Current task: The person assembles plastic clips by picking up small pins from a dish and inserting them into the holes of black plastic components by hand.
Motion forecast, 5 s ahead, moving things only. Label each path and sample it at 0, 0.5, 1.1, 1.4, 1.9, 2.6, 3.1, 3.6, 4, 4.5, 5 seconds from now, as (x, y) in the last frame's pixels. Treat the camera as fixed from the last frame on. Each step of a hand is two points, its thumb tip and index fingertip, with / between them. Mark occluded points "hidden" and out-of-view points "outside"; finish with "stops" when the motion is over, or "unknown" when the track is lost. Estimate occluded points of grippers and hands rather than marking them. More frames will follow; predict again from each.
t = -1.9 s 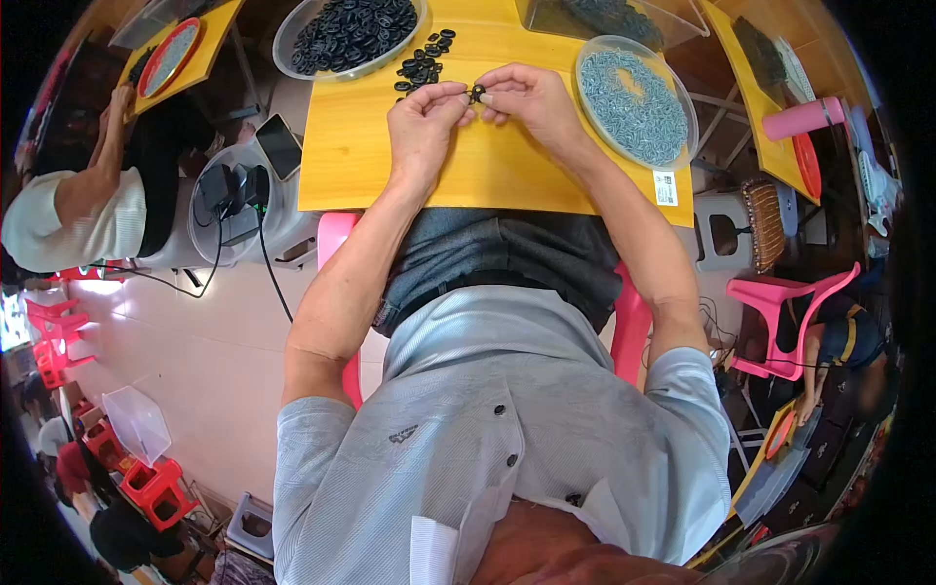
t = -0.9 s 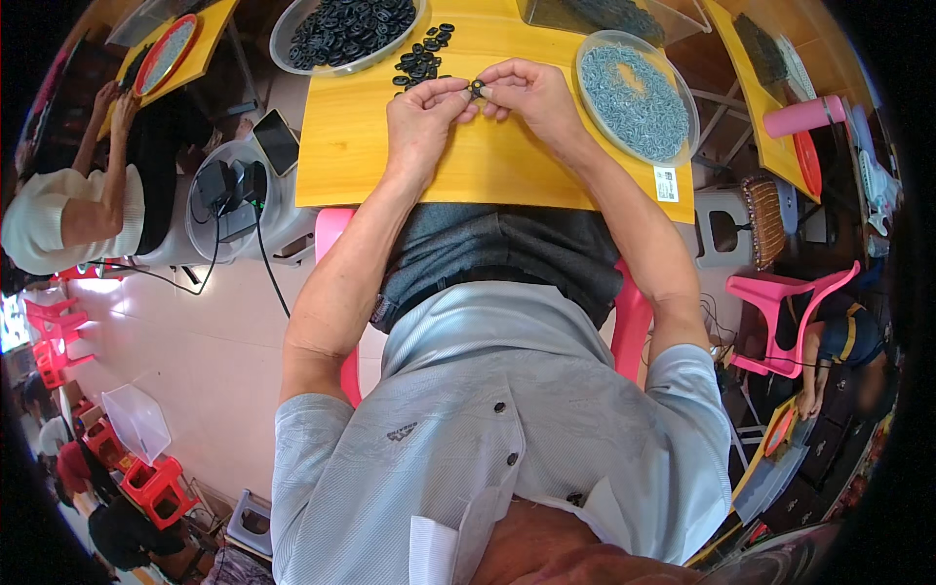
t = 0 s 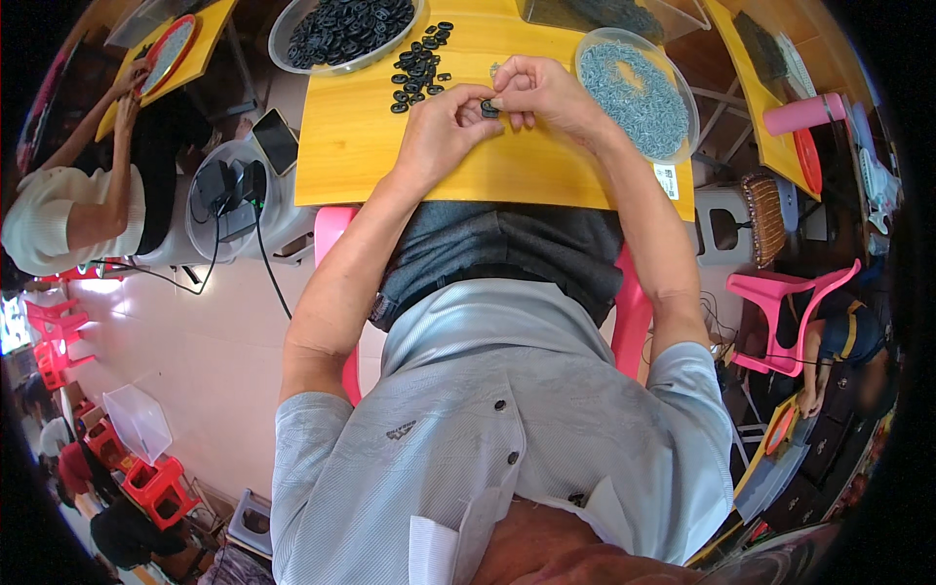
black plastic clip: (488, 107) (481, 109) (487, 113) (465, 31) hidden hidden hidden hidden hidden hidden hidden
small black clip lever: hidden hidden hidden hidden (434, 84) (434, 84) (439, 81) (448, 83) (449, 81) (451, 79) (464, 86)
left hand: (497, 125)/(490, 96) (491, 123)/(477, 102) (495, 120)/(483, 108) (505, 132)/(494, 127) (399, 65)/(397, 57) (418, 66)/(417, 59) (426, 67)/(427, 61) (450, 84)/(450, 72) (458, 89)/(457, 74) (453, 86)/(454, 74) (461, 93)/(464, 81)
right hand: (497, 100)/(499, 93) (488, 104)/(490, 97) (492, 106)/(497, 101) (477, 25)/(472, 28) (457, 78)/(452, 76) (466, 66)/(465, 59) (462, 78)/(461, 74) (469, 78)/(470, 71) (485, 77)/(484, 73) (485, 99)/(490, 93) (485, 86)/(487, 79)

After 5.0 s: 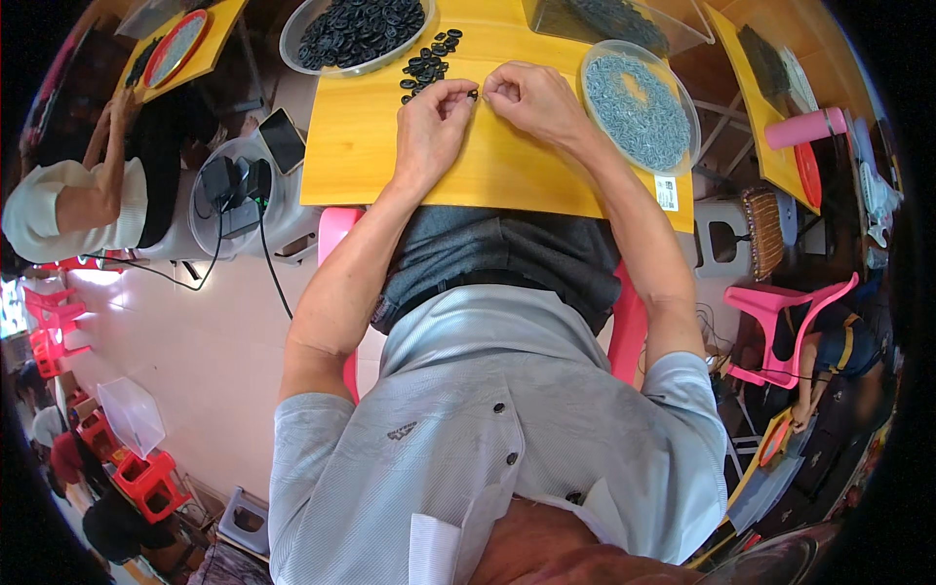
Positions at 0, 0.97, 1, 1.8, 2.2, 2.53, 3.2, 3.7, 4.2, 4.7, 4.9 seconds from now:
small black clip lever: (472, 94) (471, 89) (471, 89) (470, 94) (437, 69) (402, 64) (454, 83) (458, 84) (463, 87) (470, 89) (471, 89)
black oval clip piece: hidden hidden hidden hidden (448, 100) (448, 100) (468, 103) (478, 92) stops
left hand: (469, 100)/(471, 88) (470, 95)/(472, 86) (470, 95)/(472, 86) (468, 98)/(469, 92) (440, 76)/(439, 66) (407, 68)/(403, 57) (457, 87)/(459, 77) (457, 89)/(457, 79) (460, 95)/(461, 85) stops
right hand: (492, 94)/(495, 87) (486, 91)/(483, 86) (486, 91)/(484, 87) (482, 90)/(481, 95) (498, 80)/(496, 81) (463, 96)/(462, 85) (477, 104)/(476, 97) (483, 92)/(474, 86) stops

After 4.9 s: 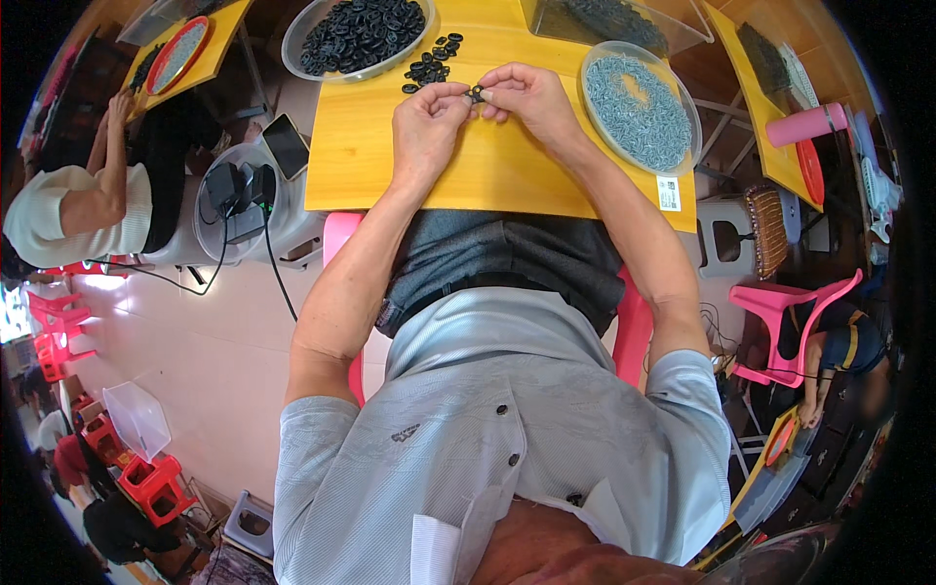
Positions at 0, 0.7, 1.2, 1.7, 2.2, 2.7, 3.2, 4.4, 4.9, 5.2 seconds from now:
black oval clip piece: (478, 94) (478, 99) (486, 107) (484, 114) (485, 119) (499, 120) hidden hidden hidden hidden
small black clip lever: hidden hidden hidden hidden hidden hidden (439, 45) (471, 95) stops
left hand: (465, 100)/(466, 92) (475, 103)/(470, 92) (491, 119)/(481, 95) (494, 126)/(480, 108) (497, 129)/(480, 113) (506, 133)/(488, 116) (516, 152)/(495, 148) (471, 98)/(475, 88) stops
right hand: (488, 92)/(481, 86) (487, 95)/(476, 92) (493, 101)/(490, 95) (490, 110)/(495, 104) (490, 114)/(495, 107) (499, 111)/(504, 109) (451, 44)/(443, 38) (523, 85)/(519, 77) (522, 95)/(519, 91) (523, 99)/(521, 98)

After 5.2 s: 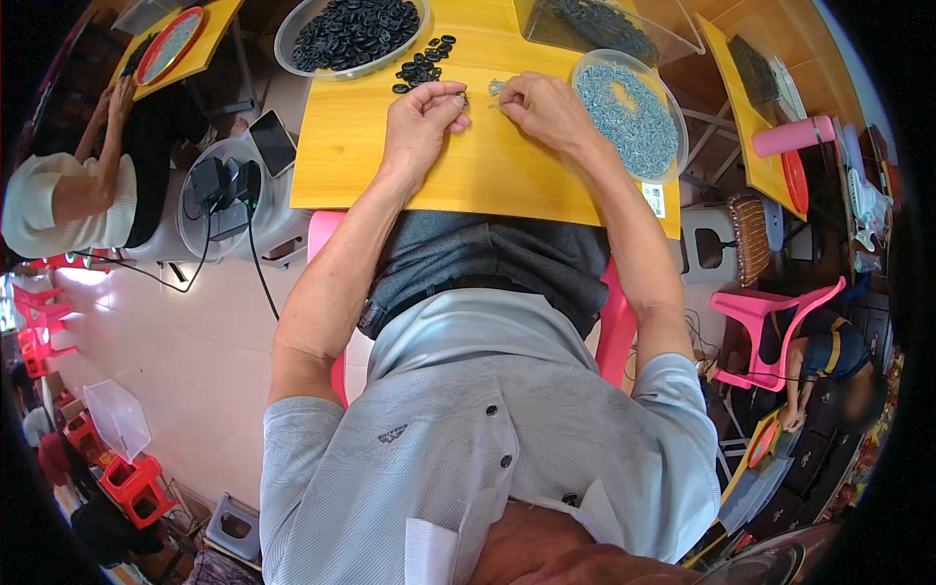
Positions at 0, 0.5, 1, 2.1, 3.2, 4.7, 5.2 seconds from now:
small black clip lever: (462, 97) (463, 99) (465, 98) (465, 101) (473, 106) (473, 105) (448, 83)
left hand: (459, 97)/(463, 89) (462, 99)/(466, 91) (463, 100)/(468, 90) (464, 102)/(473, 95) (470, 108)/(474, 101) (470, 106)/(471, 98) (443, 89)/(443, 78)
right hand: (513, 103)/(510, 101) (511, 96)/(511, 94) (517, 100)/(514, 103) (507, 93)/(504, 90) (492, 103)/(493, 98) (488, 104)/(484, 102) (490, 92)/(487, 93)

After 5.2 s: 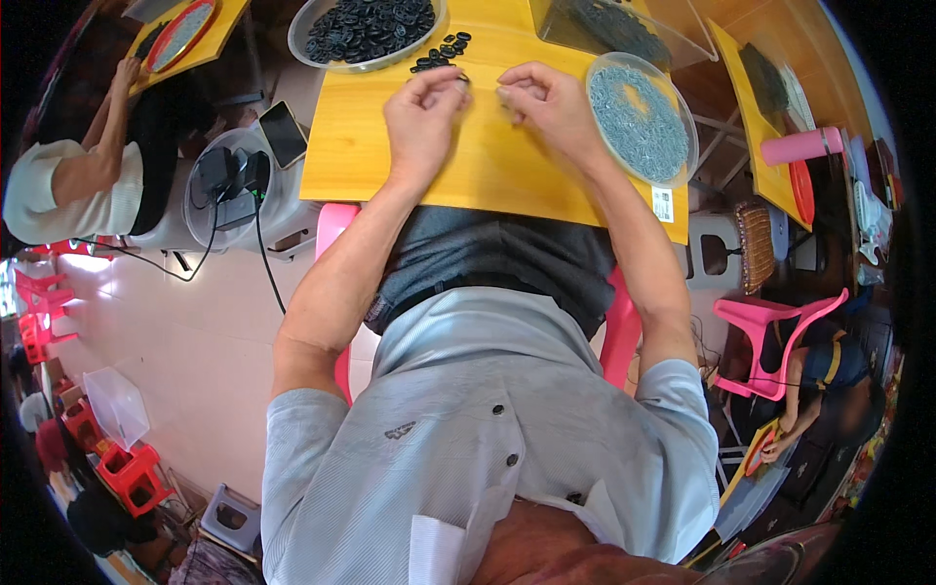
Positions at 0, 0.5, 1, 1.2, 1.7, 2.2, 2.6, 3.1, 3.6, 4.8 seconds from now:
small black clip lever: (464, 79) (405, 63) (463, 81) (478, 92) (467, 87) (475, 92) stops
black oval clip piece: hidden (432, 104) (483, 93) (494, 88) (490, 97) (488, 97) (494, 93) (490, 92) (486, 93) (485, 98)
left hand: (459, 85)/(459, 74) (407, 67)/(402, 58) (460, 86)/(455, 74) (473, 96)/(471, 86) (467, 93)/(464, 83) (473, 96)/(471, 86) (470, 95)/(468, 86) (473, 96)/(472, 89) stops
right hand: (506, 91)/(503, 91) (445, 100)/(437, 93) (490, 94)/(485, 96) (503, 91)/(494, 88) (498, 98)/(491, 92) (494, 97)/(487, 86) (498, 94)/(487, 83) (495, 97)/(488, 82) (492, 99)/(486, 87) (493, 97)/(487, 90)

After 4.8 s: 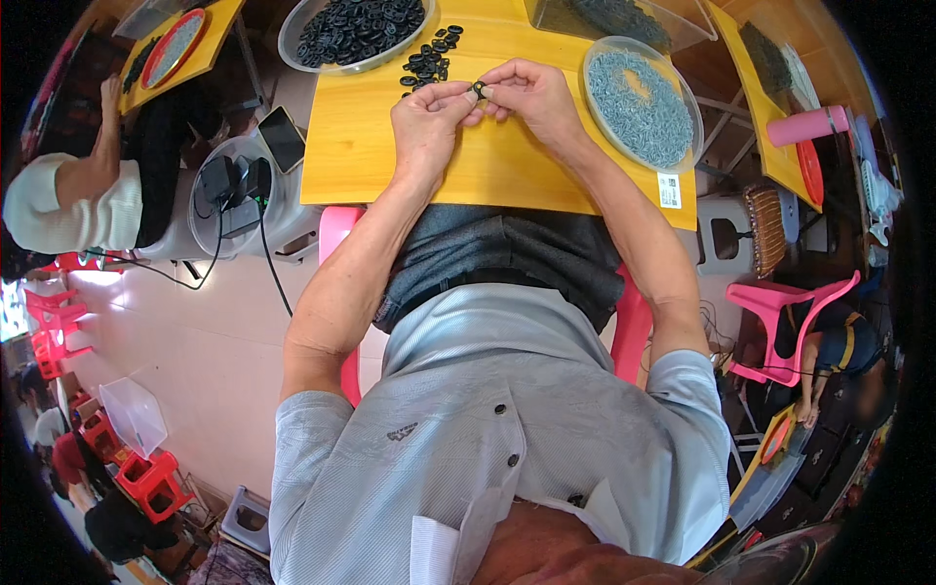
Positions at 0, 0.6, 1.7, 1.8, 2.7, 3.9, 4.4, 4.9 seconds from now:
black oval clip piece: (480, 91) (478, 105) (498, 104) (511, 98) hidden hidden hidden hidden
left hand: (471, 94)/(469, 87) (492, 120)/(479, 96) (493, 119)/(474, 111) (502, 127)/(481, 124) (506, 134)/(485, 133) (492, 118)/(487, 113) (487, 116)/(482, 113) (487, 104)/(480, 103)
right hand: (488, 90)/(481, 83) (485, 97)/(486, 90) (499, 101)/(500, 97) (508, 87)/(505, 88) (523, 105)/(523, 101) (512, 111)/(513, 108) (520, 94)/(523, 89) (502, 103)/(501, 99)

